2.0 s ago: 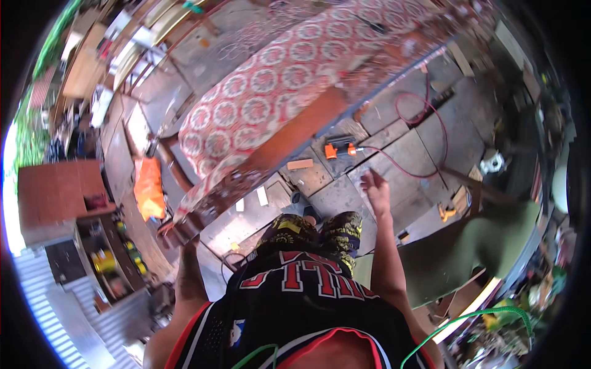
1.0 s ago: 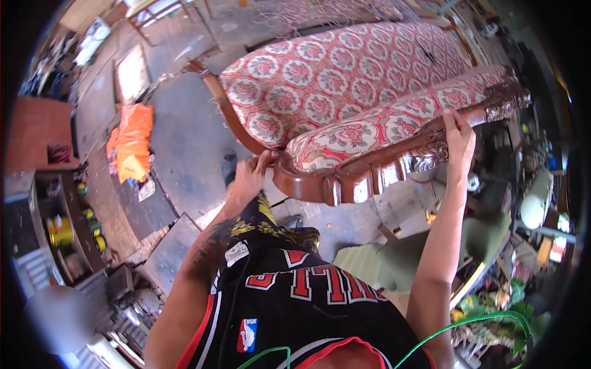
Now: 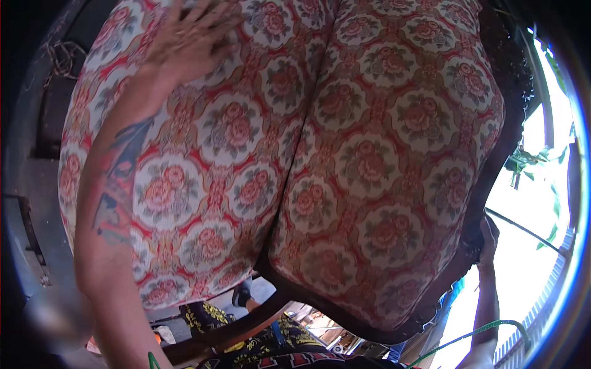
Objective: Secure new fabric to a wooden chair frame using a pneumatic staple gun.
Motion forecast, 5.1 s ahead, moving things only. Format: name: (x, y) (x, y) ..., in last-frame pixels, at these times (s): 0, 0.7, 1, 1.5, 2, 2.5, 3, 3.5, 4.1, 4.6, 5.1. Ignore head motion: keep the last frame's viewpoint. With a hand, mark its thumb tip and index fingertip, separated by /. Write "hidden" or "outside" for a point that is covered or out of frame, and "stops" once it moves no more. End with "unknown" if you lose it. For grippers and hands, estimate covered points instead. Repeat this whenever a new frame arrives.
left hand: (231, 49)/(237, 18) (306, 90)/(328, 71) (305, 112)/(316, 91) (268, 209)/(283, 189) (163, 112)/(161, 72) (271, 125)/(272, 92) (291, 125)/(303, 107) (231, 150)/(223, 116) (298, 181)/(298, 153) (314, 97)/(320, 74) (257, 253)/(264, 228)
right hand: (483, 219)/(476, 212) (489, 232)/(482, 228) (488, 227)/(482, 225) (482, 222)/(476, 217) (485, 221)/(477, 216) (487, 235)/(483, 227) (480, 226)/(476, 218) (484, 234)/(480, 229) (488, 228)/(486, 217) (484, 226)/(474, 221) (473, 212)/(470, 201)

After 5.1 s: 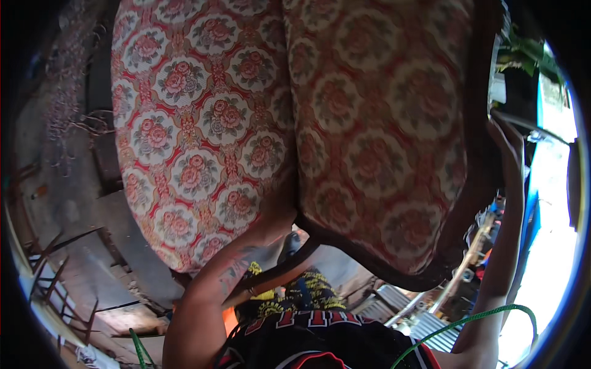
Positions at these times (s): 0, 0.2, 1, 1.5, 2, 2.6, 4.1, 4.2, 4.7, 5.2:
orange pneumatic staple gun: hidden hidden (278, 71) (278, 71) (278, 71) (278, 71) (287, 102) (293, 113) (302, 128) (300, 129)
red floral upholstery fabric: (203, 129) (203, 129) (203, 129) (203, 129) (203, 129) (203, 129) (203, 129) (203, 129) (203, 129) (232, 175)
left hand: (290, 207)/(294, 185) (316, 206)/(310, 186) (285, 258)/(283, 244) (295, 339)/(289, 326) (344, 353)/(337, 352) (392, 226)/(380, 222) (369, 295)/(354, 315) (365, 303)/(351, 323) (285, 177)/(288, 160) (298, 183)/(297, 170)
right hand: (491, 123)/(489, 111) (483, 113)/(478, 95) (388, 205)/(387, 199) (376, 156)/(374, 154) (292, 86)/(285, 81) (269, 104)/(263, 83) (284, 108)/(272, 101) (289, 118)/(278, 112) (299, 132)/(290, 129) (300, 133)/(290, 131)

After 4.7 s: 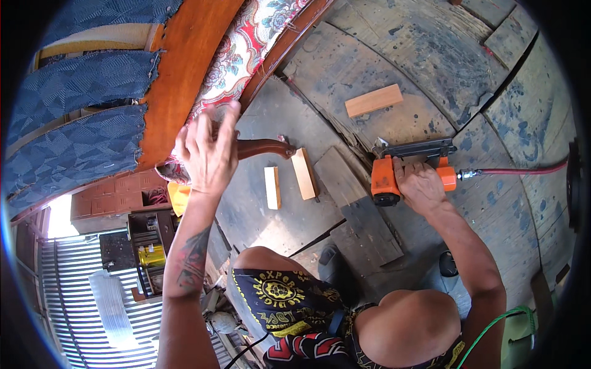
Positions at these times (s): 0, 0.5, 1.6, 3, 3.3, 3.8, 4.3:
orange pneumatic staple gun: (410, 173) (414, 178) (418, 178) (356, 151) (335, 132) (326, 121) (303, 108)
red floral upholstery fabric: (238, 60) (230, 77) (229, 99) (247, 48) stops
left hand: (236, 136)/(237, 106) (196, 139)/(202, 116) (184, 162)/(201, 159) (234, 102)/(242, 80) (234, 102)/(245, 78) (237, 107)/(250, 80) (238, 109)/(251, 81)
right hand: (410, 183)/(401, 158) (416, 193)/(403, 165) (422, 193)/(408, 166) (363, 172)/(366, 132) (333, 156)/(337, 114) (323, 144)/(325, 106) (304, 136)/(304, 90)

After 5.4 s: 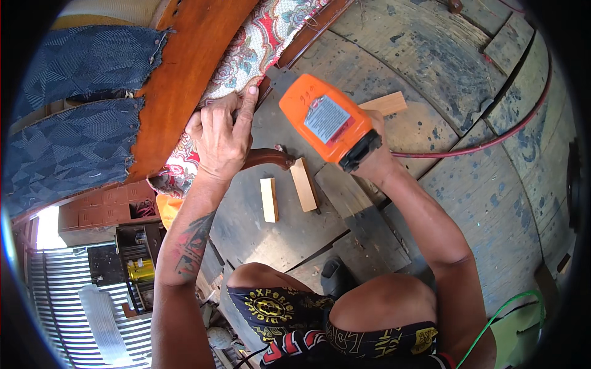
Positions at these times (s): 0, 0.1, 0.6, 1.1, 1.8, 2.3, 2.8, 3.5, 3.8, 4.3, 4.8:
orange pneumatic staple gun: (328, 120) (320, 127) (307, 123) (305, 126) (292, 140) (291, 141) (316, 151) (279, 154) (279, 155) (327, 167) (319, 180)
red floral upholstery fabric: (245, 60) (242, 62) (238, 66) (236, 68) (232, 75) (233, 80) (227, 90) (225, 91) (225, 90) (227, 94) (221, 93)
left hand: (235, 116)/(251, 87) (231, 121)/(246, 92) (233, 122)/(246, 97) (232, 122)/(244, 96) (231, 129)/(240, 108) (230, 129)/(240, 107) (218, 137)/(226, 115) (222, 138)/(231, 116) (224, 138)/(232, 117) (217, 143)/(210, 127) (194, 140)/(194, 124)
right hand: (318, 147)/(320, 109) (315, 151)/(316, 113) (305, 151)/(305, 107) (300, 156)/(302, 111) (294, 167)/(296, 122) (291, 171)/(294, 127) (310, 175)/(310, 145) (280, 179)/(282, 137) (286, 177)/(287, 137) (321, 190)/(320, 170) (317, 202)/(315, 173)

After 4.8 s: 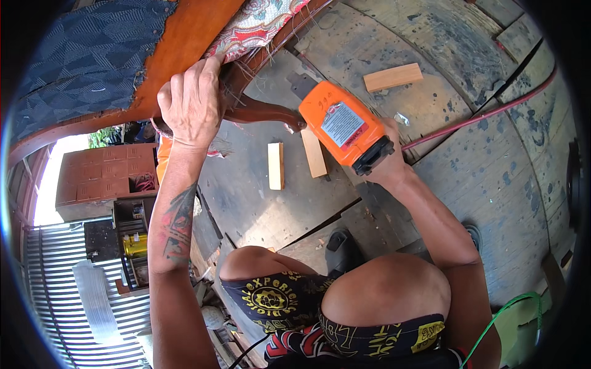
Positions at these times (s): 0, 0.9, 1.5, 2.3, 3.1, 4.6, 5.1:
orange pneumatic staple gun: (342, 125) (329, 110) (293, 104) (324, 104) (305, 116) (305, 115) (413, 119)
red floral upholstery fabric: (248, 32) (239, 57) (236, 57) (241, 58) (231, 67) (238, 63) (229, 68)
left hand: (211, 78)/(215, 57) (240, 72)/(245, 75) (245, 71)/(247, 72) (244, 71)/(246, 71) (232, 82)/(246, 83) (245, 83)/(251, 83) (214, 97)/(216, 97)
right hand: (337, 149)/(338, 116) (328, 135)/(328, 113) (298, 130)/(295, 96) (318, 129)/(309, 110) (304, 140)/(303, 121) (304, 143)/(304, 115) (410, 134)/(415, 110)

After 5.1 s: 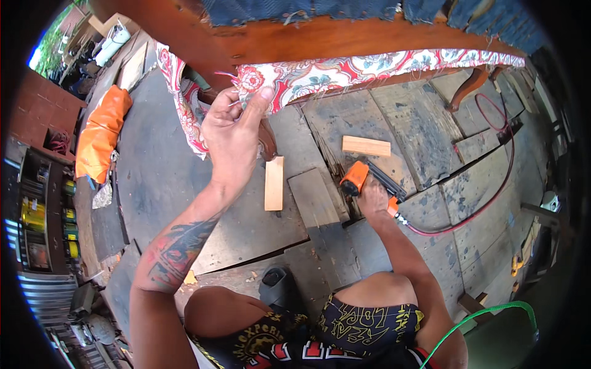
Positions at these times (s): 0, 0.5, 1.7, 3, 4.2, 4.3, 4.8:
orange pneumatic staple gun: (369, 184) (339, 188) stops
red floral upholstery fabric: (305, 78) (292, 80) (289, 74) (289, 75) (312, 77) (307, 74) (317, 81)
left hand: (268, 93)/(261, 93) (265, 88)/(264, 82) (262, 106)/(265, 101) (268, 107)/(267, 99) (259, 105)/(261, 101) stops
right hand: (359, 193)/(370, 176) (319, 124)/(308, 105) (284, 96)/(283, 86) (293, 91)/(285, 82) (270, 127)/(266, 114) (292, 106)/(289, 97) (422, 49)/(438, 44)

